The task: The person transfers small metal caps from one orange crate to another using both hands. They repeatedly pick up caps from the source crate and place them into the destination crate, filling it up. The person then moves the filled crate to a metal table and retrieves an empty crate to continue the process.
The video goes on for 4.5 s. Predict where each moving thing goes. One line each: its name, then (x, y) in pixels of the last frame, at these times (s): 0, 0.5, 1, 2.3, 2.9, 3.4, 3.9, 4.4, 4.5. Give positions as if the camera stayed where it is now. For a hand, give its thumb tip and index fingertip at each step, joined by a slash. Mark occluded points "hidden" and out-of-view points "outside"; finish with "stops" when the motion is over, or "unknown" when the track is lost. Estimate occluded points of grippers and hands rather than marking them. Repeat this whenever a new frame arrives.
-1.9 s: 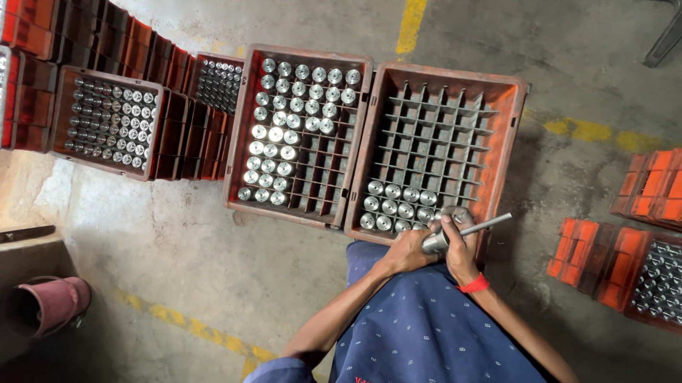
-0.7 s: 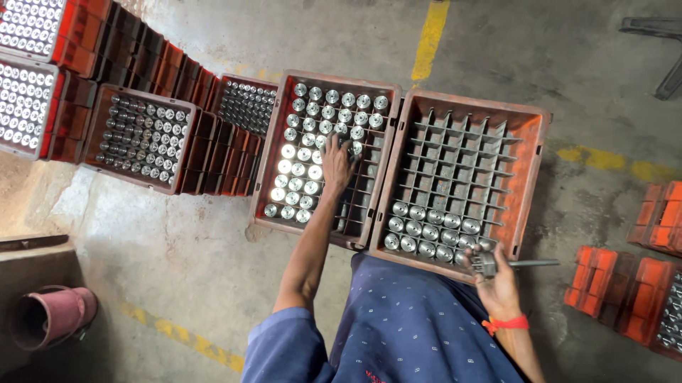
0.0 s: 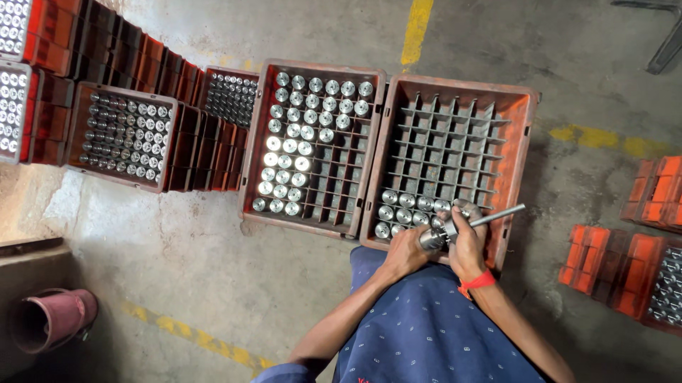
metal gauge tool with long shaft: (475, 223) (524, 228) (538, 247) (479, 240) (467, 238) (470, 222) (495, 236) (526, 230) (529, 233)
shiny cylindrical metal cap: (430, 240) (459, 234) (482, 213) stops
shiny cylindrical metal cap: (326, 135) (326, 135) (326, 135) (341, 171) (348, 199) (432, 245) (451, 249) (414, 207) (404, 185)
left hand: (434, 250)/(431, 231) (466, 249)/(459, 222) (416, 203)/(424, 188) (335, 174)/(342, 155) (361, 206)/(361, 192) (439, 262)/(437, 246) (451, 267)/(450, 253) (419, 221)/(409, 192) (394, 206)/(396, 177)
right hand: (455, 211)/(455, 205) (505, 212)/(507, 207) (532, 227)/(526, 223) (466, 226)/(456, 230) (453, 226)/(446, 226) (454, 207)/(444, 207) (486, 217)/(471, 216) (521, 209)/(510, 207) (524, 213)/(512, 211)

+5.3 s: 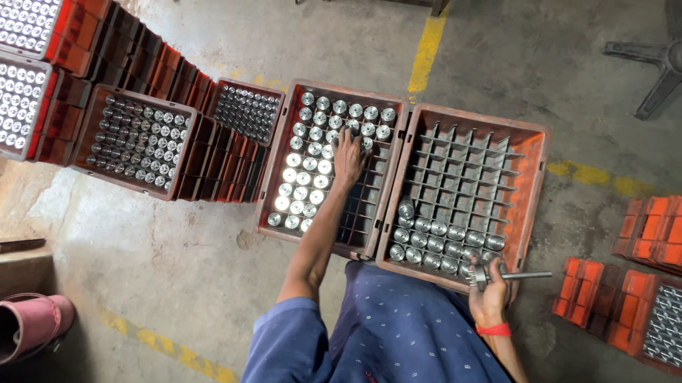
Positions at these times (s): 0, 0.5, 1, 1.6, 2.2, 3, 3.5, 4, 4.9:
metal gauge tool with long shaft: (503, 277) (483, 258) (480, 256) (516, 260) (504, 274) (476, 253) (536, 259) (521, 274) (490, 263)
shiny cylindrical metal cap: (365, 144) (406, 213) (450, 270) (409, 190) stops
shiny cylindrical metal cap: (345, 140) (345, 140) (345, 140) (345, 140) (349, 140) (439, 269) (430, 212) (416, 173) (416, 173)
shiny cylindrical metal cap: (383, 132) (383, 132) (383, 132) (383, 132) (383, 132) (383, 132) (383, 132) (383, 132) (407, 204)
left hand: (378, 144)/(364, 125) (426, 221)/(418, 220) (456, 287)/(450, 260) (399, 198)/(411, 181) (358, 143)/(344, 125) (448, 285)/(443, 265) (437, 221)/(423, 196) (384, 167)/(392, 149) (424, 212)/(417, 209)
right hand: (498, 257)/(489, 253) (474, 244)/(466, 243) (467, 242)/(459, 243) (513, 241)/(501, 238) (500, 255)/(492, 251) (465, 238)/(454, 241) (534, 238)/(519, 236) (519, 253)/(507, 251) (485, 247)/(475, 246)

